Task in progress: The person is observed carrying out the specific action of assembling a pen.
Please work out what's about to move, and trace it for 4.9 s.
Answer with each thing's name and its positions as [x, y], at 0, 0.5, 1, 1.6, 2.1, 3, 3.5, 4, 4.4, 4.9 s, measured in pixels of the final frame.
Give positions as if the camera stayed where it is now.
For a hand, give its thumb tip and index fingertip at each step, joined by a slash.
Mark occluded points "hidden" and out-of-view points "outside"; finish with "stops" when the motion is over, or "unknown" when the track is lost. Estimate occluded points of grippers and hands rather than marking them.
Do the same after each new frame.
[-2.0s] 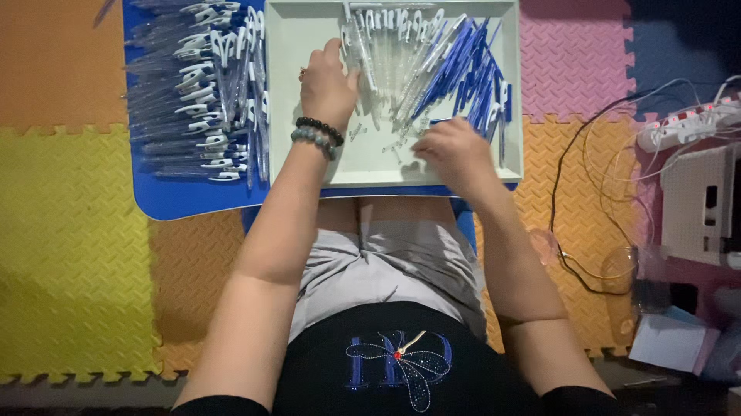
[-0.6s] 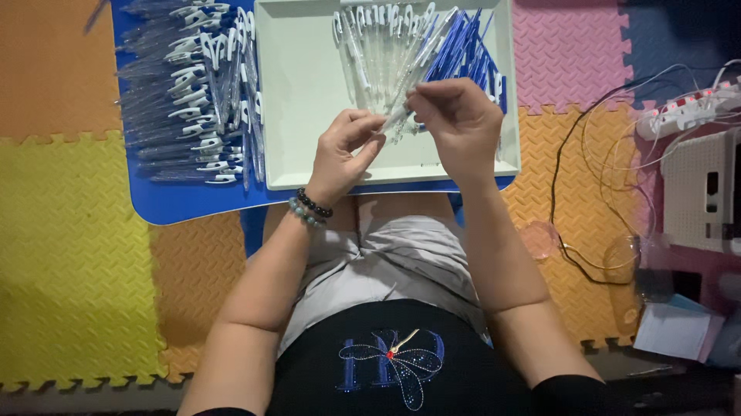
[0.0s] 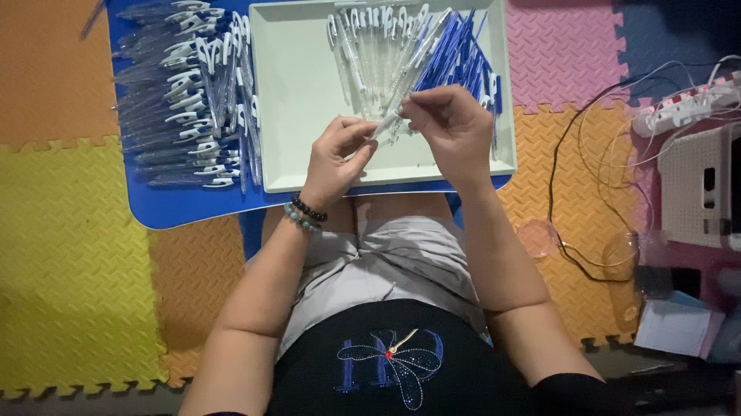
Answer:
clear pen barrel with white clip: [375, 133] [377, 134] [360, 120] [363, 119] [368, 123] [374, 129] [371, 131] [361, 120] [324, 105] [352, 119]
thin pen ink refill: hidden hidden hidden [479, 69] [440, 62] [401, 82] [384, 110] hidden hidden hidden
left hand: [375, 143]/[377, 122] [377, 144]/[380, 123] [366, 128]/[364, 111] [366, 138]/[365, 120] [370, 142]/[370, 121] [373, 146]/[376, 128] [373, 141]/[373, 119] [364, 137]/[364, 115] [326, 117]/[323, 95] [353, 130]/[354, 111]
right hand: [405, 107]/[413, 97] [404, 113]/[403, 107] [484, 114]/[486, 104] [473, 77]/[478, 52] [444, 54]/[464, 6] [398, 87]/[412, 62] [403, 102]/[400, 78] [395, 104]/[393, 96] [388, 140]/[390, 140] [393, 103]/[391, 86]

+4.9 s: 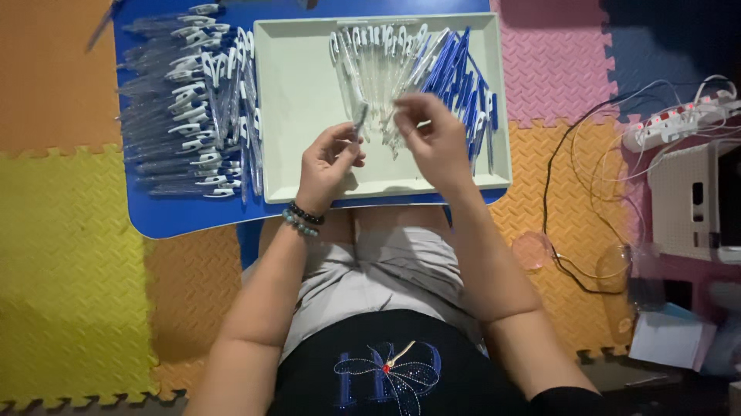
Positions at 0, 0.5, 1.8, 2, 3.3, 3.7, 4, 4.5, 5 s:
clear pen barrel with white clip: [354, 133] [353, 130] [358, 133] [361, 136] [370, 146] [364, 140] [364, 135] [366, 140] [372, 145]
thin blue pen rod: hidden [470, 51] [474, 44] [463, 39] [421, 87] hidden hidden hidden hidden
short blue pen plunger: [436, 134] [436, 134] [436, 134] [436, 134] [436, 134] [436, 134] [434, 129] [425, 114] [415, 109]
left hand: [355, 144]/[356, 125] [354, 144]/[353, 125] [359, 148]/[358, 129] [362, 151]/[362, 132] [370, 156]/[373, 139] [365, 153]/[366, 134] [363, 150]/[363, 131] [366, 152]/[366, 132] [372, 156]/[374, 139]
right hand: [395, 119]/[393, 103] [422, 159]/[418, 142] [470, 47]/[473, 45] [457, 47]/[461, 39] [421, 83]/[437, 56] [460, 95]/[470, 62] [438, 126]/[438, 125] [429, 108]/[434, 84] [419, 99]/[427, 83]

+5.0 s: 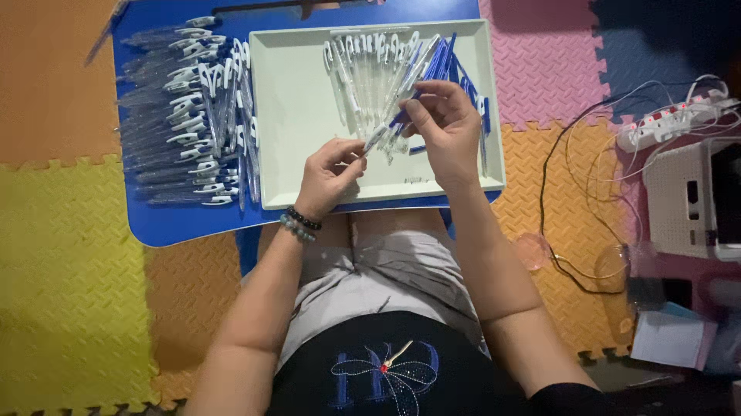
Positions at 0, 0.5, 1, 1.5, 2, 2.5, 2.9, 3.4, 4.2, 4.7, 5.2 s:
clear pen barrel with white clip: [366, 148] [367, 147] [367, 148] [366, 147] [368, 144] [367, 144] [365, 145] [188, 122] [199, 116] stops
clear pen barrel with white clip: [337, 88] [337, 88] [337, 88] [337, 88] [337, 88] [337, 88] [337, 88] [337, 88] [337, 88] [323, 74] [368, 142]
short blue pen plunger: [404, 111] [398, 117] [391, 117] [388, 117] hidden hidden hidden hidden hidden hidden hidden
left hand: [366, 160]/[367, 142] [365, 161]/[367, 140] [366, 161]/[367, 140] [365, 161]/[366, 140] [364, 158]/[366, 138] [363, 155]/[365, 136] [364, 154]/[367, 136] [198, 112]/[189, 95] [313, 99]/[312, 87] [325, 98]/[326, 85] [370, 155]/[372, 136]
right hand: [409, 102]/[416, 86] [398, 110]/[409, 95] [395, 112]/[394, 94] [390, 117]/[386, 98] [394, 113]/[394, 110] [392, 118]/[391, 116] [394, 118]/[389, 109] [430, 124]/[427, 114] [418, 172]/[418, 175] [432, 151]/[426, 145] [408, 116]/[413, 106]

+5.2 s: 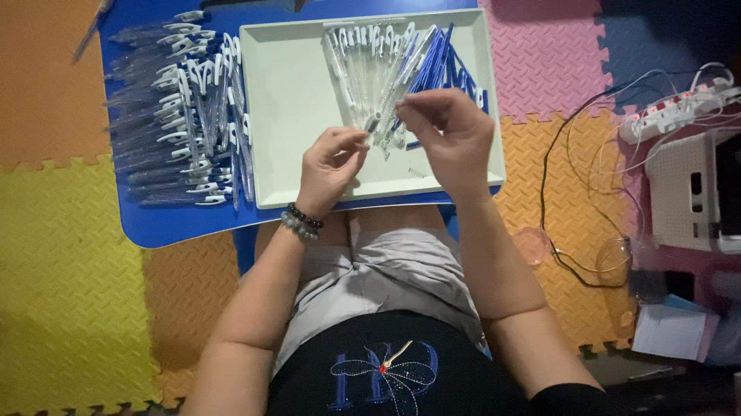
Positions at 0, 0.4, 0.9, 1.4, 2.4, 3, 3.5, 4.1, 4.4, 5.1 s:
short blue pen plunger: [417, 144] [417, 144] [417, 144] [417, 144] [417, 144] [417, 144] [417, 144] [417, 143] [430, 96] [411, 107]
thin pen ink refill: hidden hidden hidden [454, 116] [416, 94] [397, 118] hidden hidden hidden hidden
right hand: [405, 110]/[410, 100] [398, 114]/[400, 107] [443, 104]/[443, 98] [445, 117]/[450, 105] [423, 87]/[446, 48] [404, 108]/[403, 92] [398, 113]/[392, 103] [428, 135]/[428, 135] [423, 104]/[438, 65] [413, 107]/[418, 87]

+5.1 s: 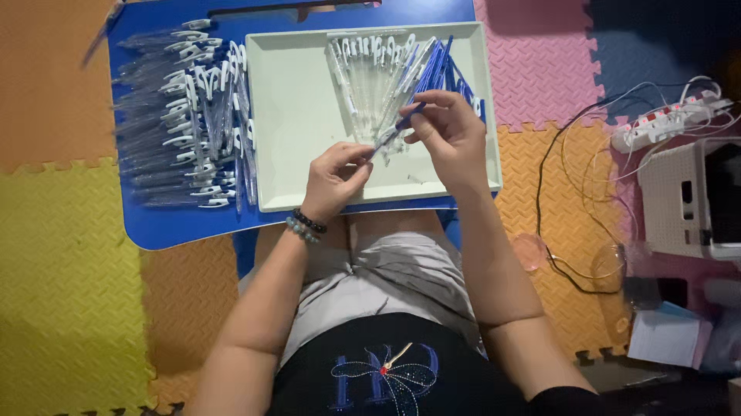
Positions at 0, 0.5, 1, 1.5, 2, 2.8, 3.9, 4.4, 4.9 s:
clear pen barrel with white clip: [376, 148] [377, 151] [377, 152] [377, 147] [377, 147] [378, 152] [211, 95] [226, 72] [266, 96]
left hand: [372, 163]/[373, 145] [375, 167]/[377, 148] [375, 166]/[378, 146] [374, 163]/[378, 144] [374, 162]/[376, 144] [376, 165]/[377, 147] [218, 112]/[215, 98] [226, 76]/[229, 73] [264, 102]/[265, 98]
right hand: [413, 116]/[418, 97] [415, 112]/[419, 97] [411, 113]/[418, 108] [401, 124]/[405, 112] [404, 120]/[400, 118] [403, 120]/[406, 131] [432, 117]/[429, 111] [441, 119]/[435, 117] [454, 113]/[448, 111]

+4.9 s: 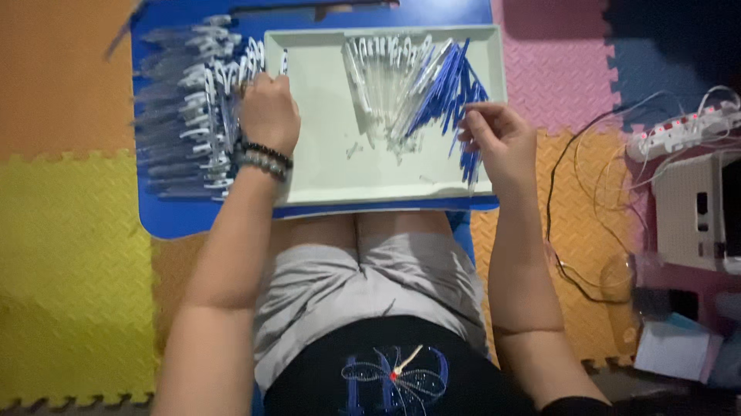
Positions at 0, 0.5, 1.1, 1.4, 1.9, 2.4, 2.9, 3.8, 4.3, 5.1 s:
clear pen barrel with white clip: [359, 83] [359, 83] [355, 86] [367, 132] [372, 136] [390, 152] [390, 155] [357, 129] [352, 122] [367, 134]
small metal spring: [426, 179] [429, 171] [427, 155] [443, 122] [410, 141] [408, 125] [410, 133] hidden hidden hidden
left hand: [280, 97]/[282, 92] [309, 87]/[303, 84] [359, 92]/[346, 76] [374, 139]/[368, 120] [367, 132]/[349, 113] [397, 152]/[400, 136] [397, 156]/[400, 132] [358, 134]/[349, 104] [354, 135]/[336, 103] [368, 148]/[364, 124]
right hand: [471, 113]/[465, 110] [432, 178]/[425, 175] [426, 160]/[426, 152] [442, 128]/[446, 123] [410, 147]/[412, 137] [409, 127]/[415, 119] [412, 130]/[418, 122] [489, 124]/[491, 118] [444, 132]/[442, 126] [454, 90]/[457, 70]

